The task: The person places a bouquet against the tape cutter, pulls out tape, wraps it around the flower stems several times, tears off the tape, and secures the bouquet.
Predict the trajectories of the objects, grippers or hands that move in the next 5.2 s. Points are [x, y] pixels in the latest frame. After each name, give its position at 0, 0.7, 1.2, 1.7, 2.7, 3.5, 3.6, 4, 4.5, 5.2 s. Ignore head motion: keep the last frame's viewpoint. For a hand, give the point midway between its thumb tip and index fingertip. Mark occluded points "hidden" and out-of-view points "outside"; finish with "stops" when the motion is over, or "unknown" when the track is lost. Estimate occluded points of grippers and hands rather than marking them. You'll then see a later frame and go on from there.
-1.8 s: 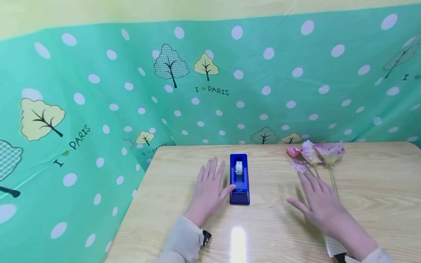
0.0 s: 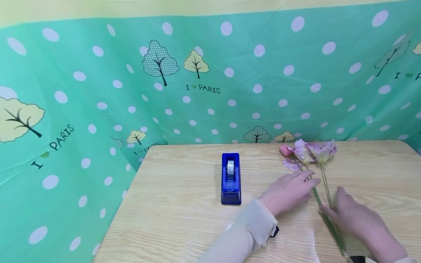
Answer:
bouquet of pink and purple flowers: [316, 182] [316, 181] [314, 180] [313, 180] [310, 178] [303, 177] [302, 175] [299, 171] [291, 167] [275, 165]
left hand: [315, 190] [324, 196] [324, 203] [320, 203] [315, 195] [308, 192] [308, 191] [304, 184] [296, 176] [279, 176]
right hand: [328, 202] [325, 213] [323, 218] [324, 221] [319, 218] [313, 214] [313, 213] [315, 211] [314, 210] [298, 204]

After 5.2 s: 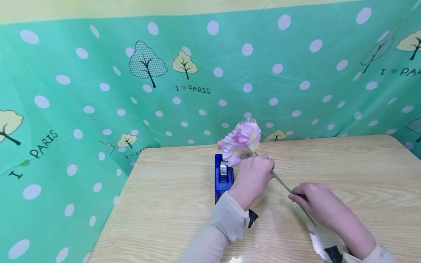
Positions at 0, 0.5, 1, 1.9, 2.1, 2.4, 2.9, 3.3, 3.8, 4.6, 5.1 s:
bouquet of pink and purple flowers: [265, 165] [253, 163] [231, 169] [219, 182] [217, 182] [215, 184] [211, 191] [211, 196] [214, 199] stops
left hand: [271, 175] [258, 171] [238, 176] [220, 185] [224, 185] [220, 185] [210, 195] [208, 201] [211, 202] stops
right hand: [290, 202] [278, 196] [262, 190] [251, 190] [251, 190] [247, 192] [242, 199] [243, 204] [245, 205] [245, 203] [230, 193]

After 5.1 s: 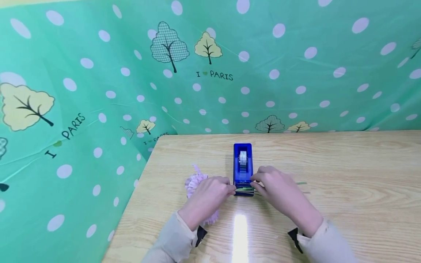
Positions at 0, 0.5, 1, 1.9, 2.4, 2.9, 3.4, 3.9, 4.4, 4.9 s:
right hand: [250, 185] [243, 183] [242, 181] [240, 176] [241, 178] [241, 184] [240, 188] [241, 193] [241, 195] [242, 199]

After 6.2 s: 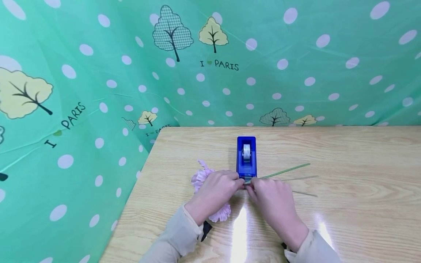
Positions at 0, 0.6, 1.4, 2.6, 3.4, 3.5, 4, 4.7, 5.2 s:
right hand: [250, 192] [246, 182] [245, 184] [248, 184] [245, 185] [246, 186] [248, 186] stops

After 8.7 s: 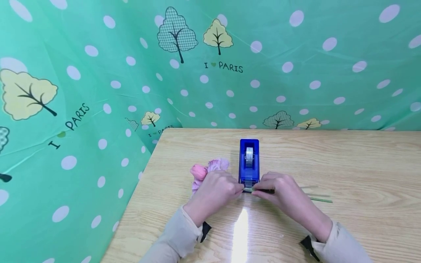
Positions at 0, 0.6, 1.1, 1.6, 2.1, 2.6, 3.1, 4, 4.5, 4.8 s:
left hand: [237, 193] [242, 193] [241, 196] [239, 195] [242, 196] [243, 196] [242, 199] stops

